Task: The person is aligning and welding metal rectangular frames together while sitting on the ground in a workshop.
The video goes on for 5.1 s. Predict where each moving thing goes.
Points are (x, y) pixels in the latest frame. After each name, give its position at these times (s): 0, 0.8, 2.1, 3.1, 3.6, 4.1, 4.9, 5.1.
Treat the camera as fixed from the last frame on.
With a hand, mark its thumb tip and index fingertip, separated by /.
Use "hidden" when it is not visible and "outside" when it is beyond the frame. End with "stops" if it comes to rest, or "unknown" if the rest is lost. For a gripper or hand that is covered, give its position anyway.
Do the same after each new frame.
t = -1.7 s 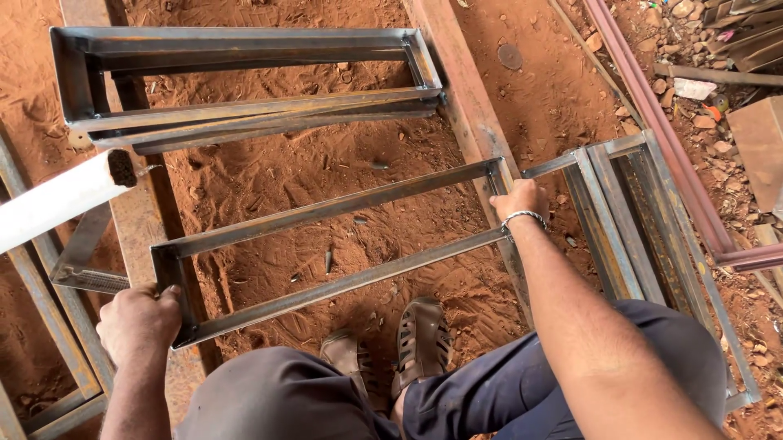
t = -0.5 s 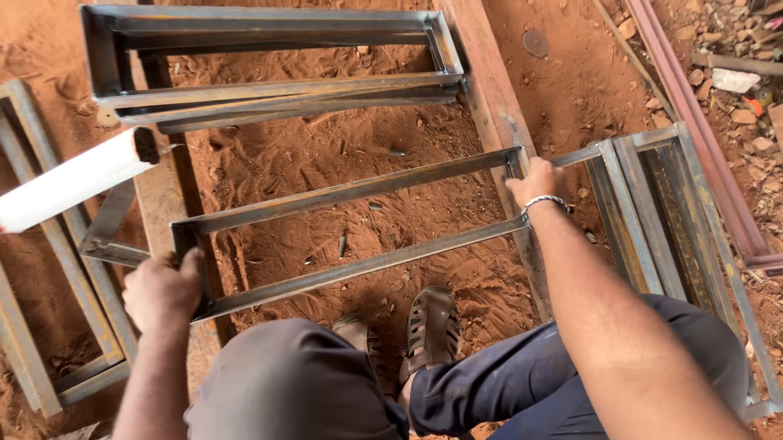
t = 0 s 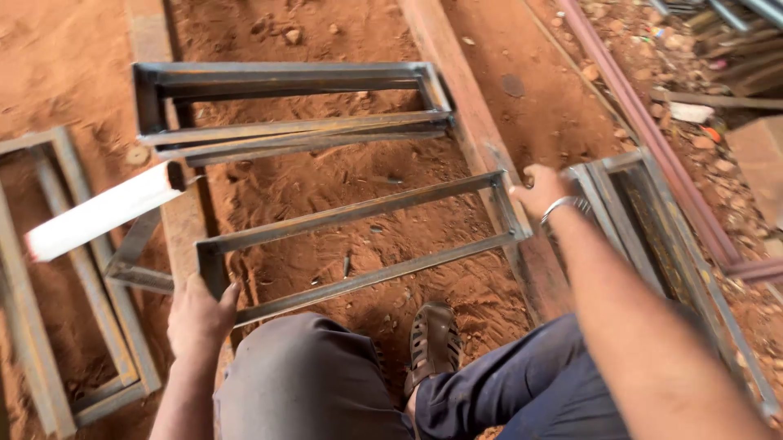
rectangular angle-iron frame: (361, 247) (367, 221) (367, 221) (352, 261) (356, 272) stops
welding electrode holder with cable: hidden outside outside (581, 246) (537, 267) (534, 264) stops
left hand: (236, 287)/(201, 286) (338, 246)/(345, 210) (379, 268)/(378, 224) (422, 286)/(392, 199) (408, 275)/(383, 206) (416, 293)/(387, 209) (424, 291)/(393, 207) (427, 296)/(394, 207)
right hand: (512, 191)/(529, 170) outside outside (581, 286)/(613, 261) (556, 308)/(574, 263) (555, 304)/(569, 257) (541, 298)/(566, 256) (541, 296)/(565, 254)

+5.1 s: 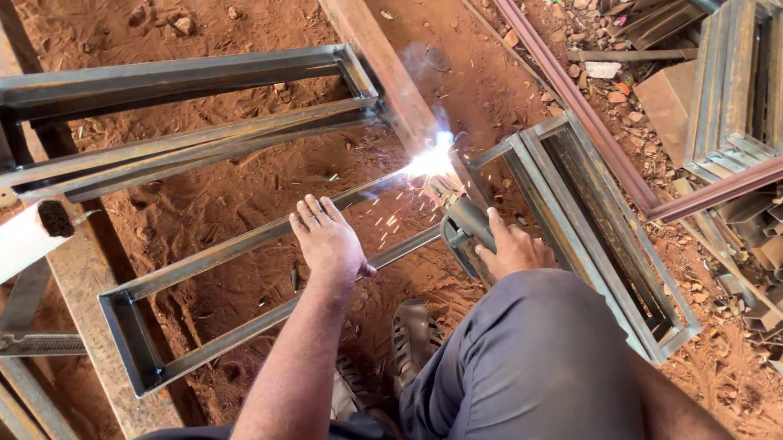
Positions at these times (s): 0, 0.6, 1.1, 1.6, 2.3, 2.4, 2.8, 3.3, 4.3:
welding electrode holder with cable: (465, 220) (464, 219) (467, 218) (469, 214) (544, 179) (524, 170) (510, 172) (501, 181) (500, 180)
left hand: (374, 279)/(318, 195) (378, 272)/(320, 191) (380, 274)/(323, 191) (380, 271)/(322, 190) (370, 266)/(325, 190) (362, 249)/(327, 194) (346, 235)/(323, 193) (349, 230)/(327, 193) (357, 220)/(330, 190)
right hand: (479, 251)/(493, 207) (479, 250)/(493, 206) (480, 249)/(493, 205) (483, 247)/(498, 201) (585, 197)/(572, 154) (567, 185)/(550, 150) (551, 178)/(540, 150) (535, 189)/(528, 171) (535, 190)/(525, 172)

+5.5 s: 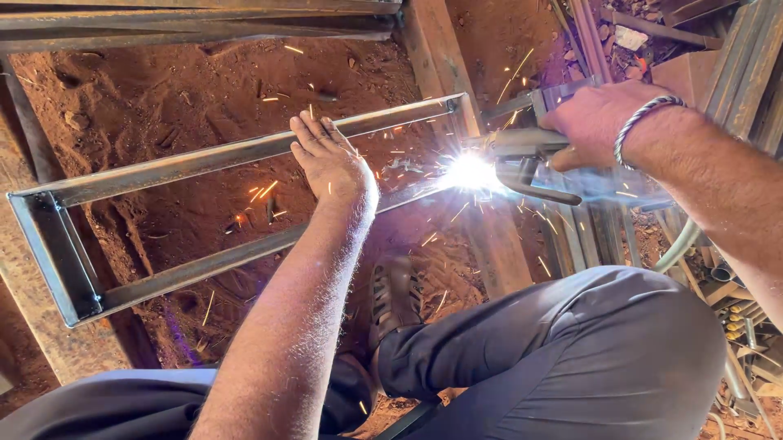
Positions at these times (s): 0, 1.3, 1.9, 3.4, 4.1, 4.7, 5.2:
rectangular angle-iron frame: (263, 202) (283, 200) (288, 195) (287, 208) (286, 208) (262, 195) (272, 198)
welding electrode holder with cable: (524, 147) (136, 230) (120, 224) (127, 244) (116, 252) (174, 258) (162, 269)
left hand: (363, 170)/(321, 117) (238, 202)/(244, 157) (250, 198)/(251, 158) (264, 196)/(260, 154) (238, 221)/(252, 166) (213, 207)/(242, 148) (228, 192)/(251, 144)
right hand: (560, 167)/(554, 137) (178, 260)/(152, 208) (156, 259)/(135, 213) (156, 278)/(137, 222) (161, 277)/(132, 230) (217, 268)/(179, 232) (199, 288)/(166, 252)

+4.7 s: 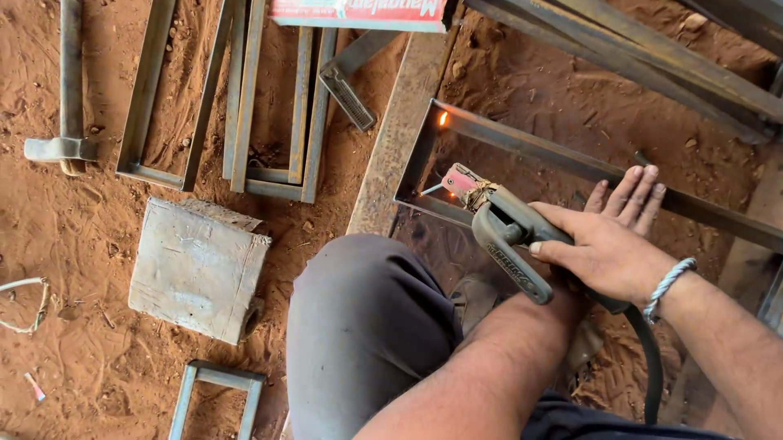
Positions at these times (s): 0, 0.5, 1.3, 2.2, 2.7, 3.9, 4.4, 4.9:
rectangular angle-iron frame: (599, 222) (598, 229) (596, 232) (597, 236) (606, 236) (627, 216) (625, 203) (597, 201)
welding electrode holder with cable: (510, 222) (501, 225) (494, 231) (491, 232) (494, 228) outside outside outside
left hand: (563, 207)/(607, 175) (572, 202)/(615, 176) (584, 197)/(630, 179) (555, 224)/(596, 201) (567, 211)/(609, 179) (679, 237)/(672, 224) (696, 211)/(688, 198) (655, 188)/(649, 175)
right hand: (535, 253)/(525, 208) (518, 257)/(508, 215) (514, 261)/(506, 214) (514, 260)/(508, 213) (517, 257)/(513, 211) outside outside outside

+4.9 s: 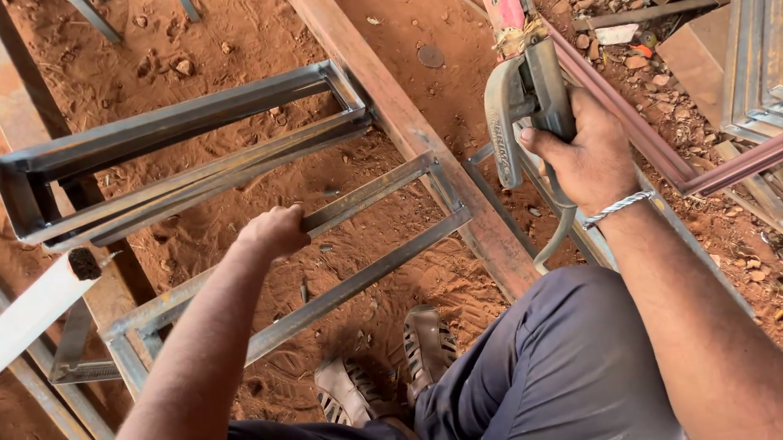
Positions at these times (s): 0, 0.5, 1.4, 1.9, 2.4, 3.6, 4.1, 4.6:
welding electrode holder with cable: (536, 88) (518, 157) (457, 219) (452, 219) (451, 219) (447, 220) stops
left hand: (307, 239)/(302, 233) (314, 234)/(297, 229) (313, 234)/(295, 229) (322, 237)/(304, 226) stops
right hand: (521, 135)/(542, 115) (523, 185)/(529, 175) (454, 233)/(449, 240) (448, 237)/(450, 242) (446, 238)/(450, 242) (441, 241)/(449, 235) stops

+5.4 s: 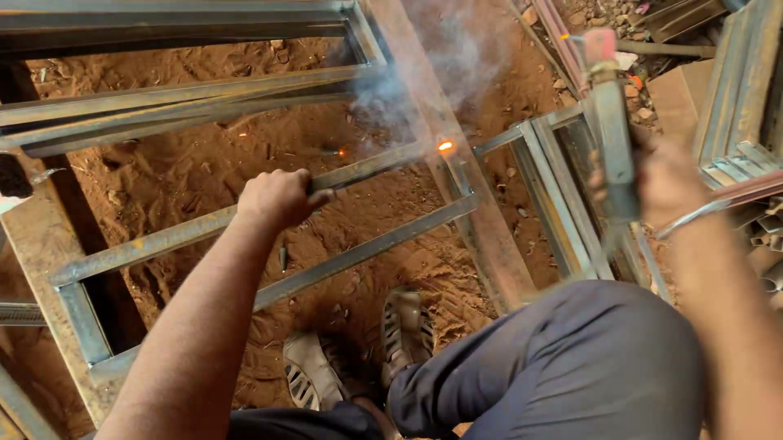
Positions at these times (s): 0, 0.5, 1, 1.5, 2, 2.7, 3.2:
welding electrode holder with cable: (612, 128) (556, 188) (539, 191) (531, 190) stops
right hand: (615, 146)/(600, 144) (582, 192)/(571, 182) (560, 193)/(547, 186) (551, 190)/(540, 179) (553, 195)/(541, 180) stops

